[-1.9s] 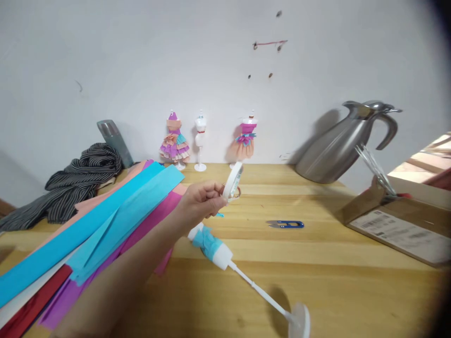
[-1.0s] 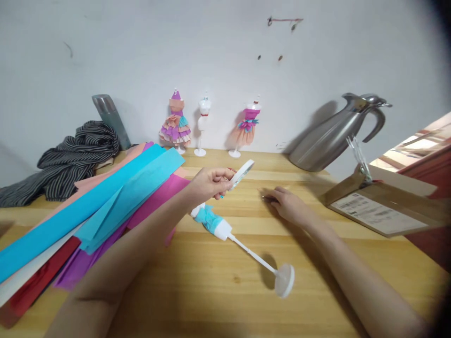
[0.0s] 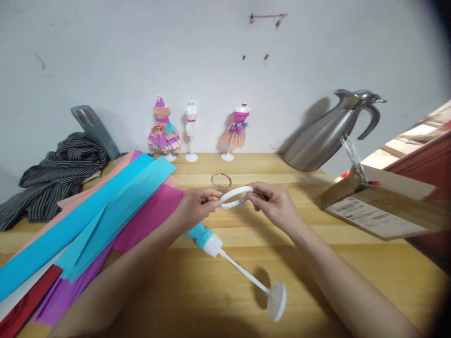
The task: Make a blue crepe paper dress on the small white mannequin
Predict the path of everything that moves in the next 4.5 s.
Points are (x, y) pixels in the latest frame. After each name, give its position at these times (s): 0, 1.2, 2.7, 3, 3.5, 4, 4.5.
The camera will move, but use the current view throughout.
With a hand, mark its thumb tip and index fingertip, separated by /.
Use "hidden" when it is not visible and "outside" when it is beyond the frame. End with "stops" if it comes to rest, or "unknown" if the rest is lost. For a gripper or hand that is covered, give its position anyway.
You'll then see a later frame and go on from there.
white tape roll: (235, 196) (232, 193) (240, 192) (240, 192) (239, 193) (245, 211) (257, 220)
blue thread snips: (259, 195) (259, 201) (243, 210) (243, 212) (237, 213) (293, 189) (259, 203)
left hand: (221, 203)/(225, 201) (226, 197)/(217, 203) (235, 203)/(226, 212) (235, 204)/(225, 214) (236, 206)/(225, 216) (231, 222)/(227, 228) unknown
right hand: (246, 194)/(242, 195) (248, 194)/(241, 177) (243, 204)/(237, 217) (241, 204)/(235, 217) (234, 207)/(232, 222) (276, 194)/(272, 197) (255, 210)/(253, 218)

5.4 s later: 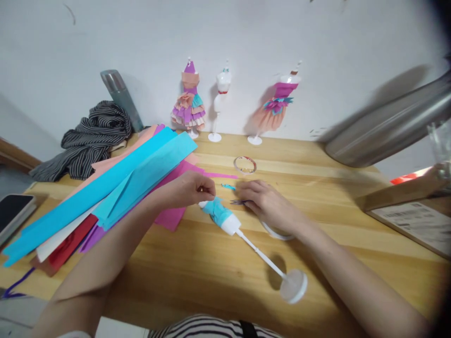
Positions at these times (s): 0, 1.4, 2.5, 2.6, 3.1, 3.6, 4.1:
left hand: (212, 199)/(212, 203) (218, 206)/(216, 212) (205, 212)/(206, 216) (208, 212)/(205, 212) (205, 210)/(204, 211) stops
right hand: (246, 200)/(234, 198) (230, 198)/(234, 208) (215, 194)/(217, 202) (214, 194)/(217, 201) (213, 197)/(220, 205) (209, 200)/(216, 206) (209, 207)/(215, 206)

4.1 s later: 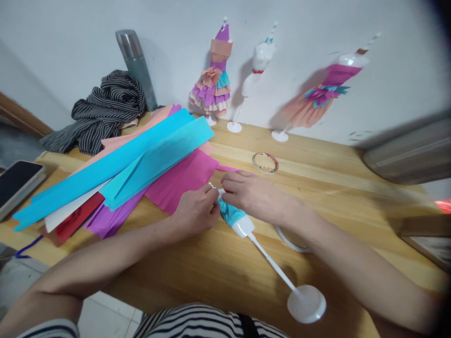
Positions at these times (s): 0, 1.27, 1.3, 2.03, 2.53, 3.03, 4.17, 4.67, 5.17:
left hand: (214, 204)/(213, 205) (227, 206)/(227, 208) (227, 205)/(227, 208) (230, 200)/(227, 205) (230, 204)/(228, 207) (224, 205)/(232, 210) (227, 200)/(225, 204) unknown
right hand: (222, 203)/(228, 203) (254, 233)/(256, 245) (253, 233)/(255, 244) (243, 216)/(245, 229) (241, 214)/(241, 221) (240, 211)/(243, 220) (237, 211)/(239, 222) (233, 208)/(233, 216) (236, 208)/(235, 213)

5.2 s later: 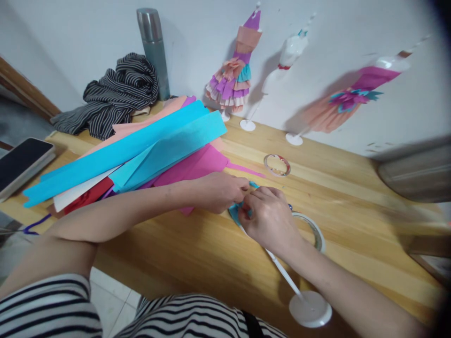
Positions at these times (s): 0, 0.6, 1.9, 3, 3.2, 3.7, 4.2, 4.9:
small white mannequin with blue crepe paper bodice: (246, 225) (246, 225) (246, 225) (257, 219) (274, 213) (271, 202) (265, 196) (257, 200)
left hand: (234, 201)/(231, 205) (228, 205)/(228, 206) (228, 207)/(229, 208) (206, 168)/(216, 169) (211, 159)/(220, 158) (276, 162)/(285, 161) (299, 159)/(333, 147) (288, 157)/(314, 160)
right hand: (246, 206)/(244, 211) (243, 208)/(250, 211) (238, 224)/(240, 217) (264, 237)/(268, 249) (267, 222)/(273, 236) (264, 212)/(248, 213) (255, 212)/(253, 219) (247, 214)/(245, 223)

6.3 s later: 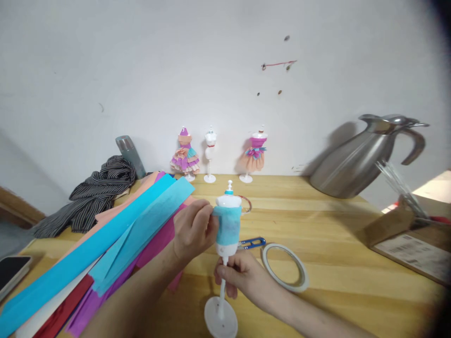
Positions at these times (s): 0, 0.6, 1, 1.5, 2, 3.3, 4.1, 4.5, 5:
small white mannequin with blue crepe paper bodice: (227, 249) (226, 248) (226, 248) (228, 248) (227, 250) (234, 260) (227, 250) (227, 255) (226, 255)
left hand: (208, 212)/(215, 211) (206, 208)/(214, 202) (208, 209)/(215, 210) (215, 216)/(217, 211) (210, 210)/(212, 220) (222, 213)/(221, 217) (215, 221)/(225, 218) (210, 234)/(209, 244) (214, 240)/(216, 240)
right hand: (215, 272)/(219, 285) (216, 272)/(219, 285) (219, 273)/(220, 285) (217, 271)/(219, 284) (213, 272)/(219, 286) (225, 279)/(227, 298) (219, 258)/(227, 273) stops

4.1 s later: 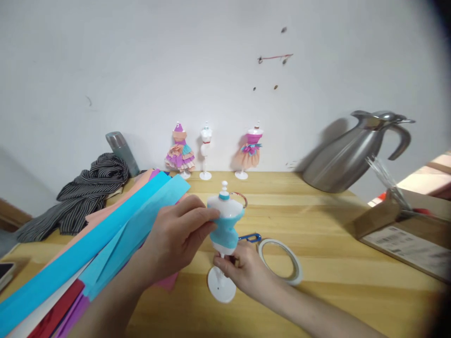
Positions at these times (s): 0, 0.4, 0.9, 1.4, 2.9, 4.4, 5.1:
small white mannequin with blue crepe paper bodice: (223, 248) (223, 253) (223, 253) (223, 254) (265, 205) (229, 231) (230, 223)
left hand: (211, 221)/(222, 218) (206, 234)/(205, 245) (210, 241)/(212, 241) (220, 257)/(216, 263) (201, 218)/(210, 215) (233, 232)/(226, 235) (231, 235)/(227, 232)
right hand: (215, 257)/(224, 271) (215, 262)/(228, 273) (213, 260)/(227, 272) (214, 264)/(223, 273) (241, 226)/(244, 226) (265, 216)/(249, 206) (286, 208)/(285, 197)

